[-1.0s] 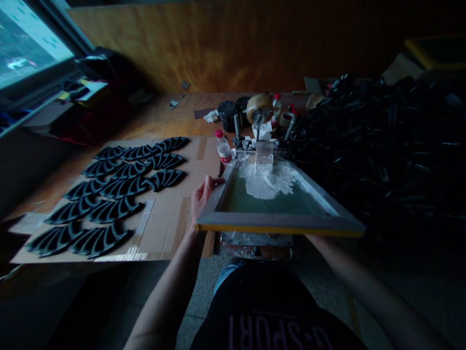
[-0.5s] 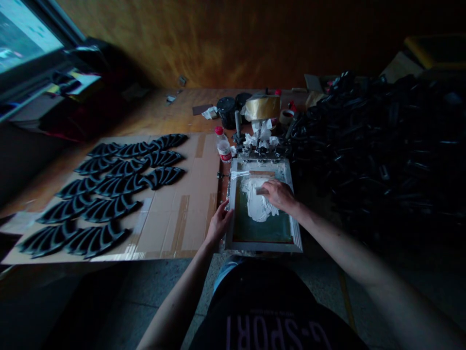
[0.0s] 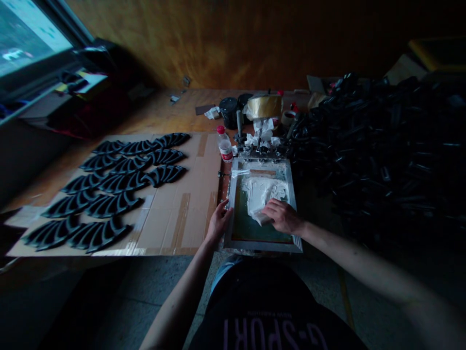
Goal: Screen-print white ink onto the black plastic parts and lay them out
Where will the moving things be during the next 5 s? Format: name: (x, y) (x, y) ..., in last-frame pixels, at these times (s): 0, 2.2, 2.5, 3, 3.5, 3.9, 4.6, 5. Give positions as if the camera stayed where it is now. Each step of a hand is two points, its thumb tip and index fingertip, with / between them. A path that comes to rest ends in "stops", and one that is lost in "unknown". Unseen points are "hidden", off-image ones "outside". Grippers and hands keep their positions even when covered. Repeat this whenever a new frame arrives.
hinged screen-printing frame: (263, 205) (266, 203) (262, 203) (262, 203) (273, 189) (270, 151) (270, 151) (278, 167)
small ink squeegee: (264, 213) (262, 168) (260, 182) (264, 214) (274, 135) stops
curved black plastic part: hidden hidden hidden hidden hidden (261, 199) (195, 216) (195, 216)
left hand: (233, 208)/(229, 201) (225, 199)/(227, 195) (233, 209)/(229, 200) (233, 208)/(229, 201) (208, 172)/(225, 174) (247, 194)/(255, 200) (204, 212)/(200, 218) (208, 154)/(224, 163)
right hand: (265, 213)/(261, 214) (298, 180)/(294, 173) (261, 188)/(260, 183) (266, 213)/(262, 214) (298, 159)/(296, 159) (264, 207)/(266, 206) (322, 192)/(319, 187) (263, 207)/(258, 204)

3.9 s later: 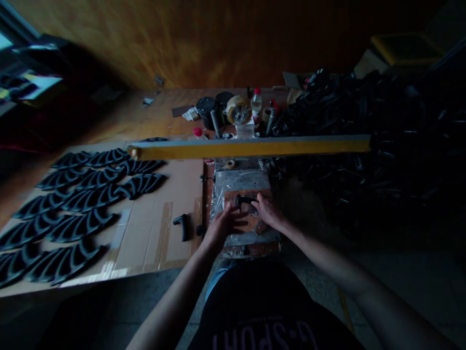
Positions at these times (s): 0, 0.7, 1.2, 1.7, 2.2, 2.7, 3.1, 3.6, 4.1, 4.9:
hinged screen-printing frame: (248, 149) (248, 149) (256, 167) (249, 206) (247, 203) (247, 206) (260, 156) (251, 151) (251, 151) (246, 205)
small ink squeegee: (245, 131) (245, 131) (245, 131) (245, 131) (248, 210) (245, 133) (245, 133) (245, 133) (245, 133) (245, 179)
curved black plastic part: (245, 200) (178, 225) (176, 226) stops
curved black plastic part: hidden hidden (246, 203) hidden hidden hidden (247, 204) (173, 224) (173, 233) (167, 235)
left hand: (227, 198)/(238, 202) (187, 221)/(184, 227) (177, 161)/(198, 168) (215, 212)/(210, 200) (217, 213)/(214, 205) (201, 200)/(208, 196) (181, 165)/(202, 164) (179, 224)/(185, 230) (178, 208)/(176, 218) (218, 215)/(212, 204)
right hand: (249, 208)/(252, 206) (305, 186)/(302, 181) (248, 208)/(243, 205) (268, 177)/(269, 166) (254, 211)/(251, 215) (255, 162)/(253, 148) (258, 203)/(262, 201) (294, 193)/(294, 188) (267, 197)/(264, 195) (248, 182)/(247, 173)

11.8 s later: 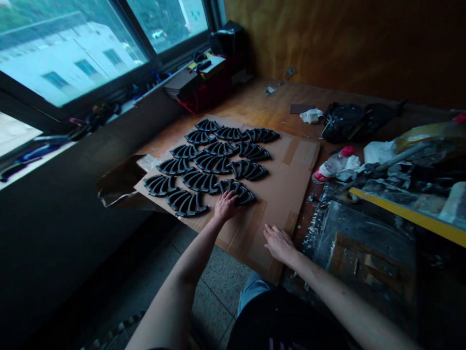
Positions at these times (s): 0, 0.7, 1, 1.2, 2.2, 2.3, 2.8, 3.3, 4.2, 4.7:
hinged screen-printing frame: (419, 214) (419, 214) (419, 214) (419, 214) (419, 214) (419, 214) (419, 214) (419, 214) (378, 275) (362, 266)
small ink squeegee: outside outside outside outside outside outside outside outside outside (419, 325)
right hand: (267, 246)/(263, 233) (355, 269)/(348, 258) outside outside outside outside outside (400, 305)/(374, 282) outside (412, 307)/(398, 306)

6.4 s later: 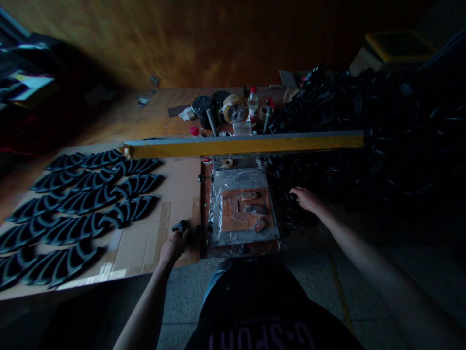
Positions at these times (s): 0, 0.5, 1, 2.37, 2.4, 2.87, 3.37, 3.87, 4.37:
hinged screen-printing frame: (244, 146) (244, 146) (246, 205) (252, 191) (253, 183) (253, 146) (253, 146) (260, 148) (246, 203)
small ink squeegee: (242, 128) (242, 128) (242, 128) (242, 128) (242, 128) (242, 128) (242, 128) (242, 128) (241, 176)
curved black plastic part: (294, 195) (249, 202) hidden hidden hidden (225, 219) (174, 233) (171, 235) (165, 240)
right hand: (300, 197)/(290, 195) (260, 198)/(254, 194) unknown

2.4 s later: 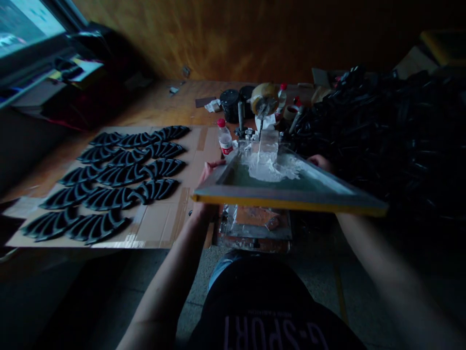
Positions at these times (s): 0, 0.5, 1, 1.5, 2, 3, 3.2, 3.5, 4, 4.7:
hinged screen-printing frame: (277, 180) (279, 143) (279, 143) (287, 146) (262, 200) (278, 178) (294, 137) (284, 142) (284, 142) (269, 195)
small ink squeegee: (269, 142) (269, 142) (269, 142) (269, 142) (265, 172) (277, 129) stops
curved black plastic part: hidden (244, 211) (192, 217) stops
curved black plastic part: hidden hidden hidden (261, 201) hidden (261, 204) (264, 199) (241, 211) (185, 221) (182, 222)
left hand: (208, 165)/(224, 163) (251, 209)/(258, 214) (199, 219)/(195, 224) (202, 144)/(224, 150) (232, 205)/(227, 197) (203, 161)/(222, 162) (205, 144)/(224, 144) (242, 211)/(249, 216) (194, 218)/(189, 235) (217, 184)/(225, 184)
right hand: (299, 162)/(298, 163) (254, 210)/(257, 211) (318, 203)/(307, 201) (266, 204)/(259, 199) (264, 178)/(264, 169) (297, 158)/(296, 159) (277, 189)/(283, 190) (255, 212)/(257, 213) (314, 208)/(308, 200) (295, 185)/(289, 180)

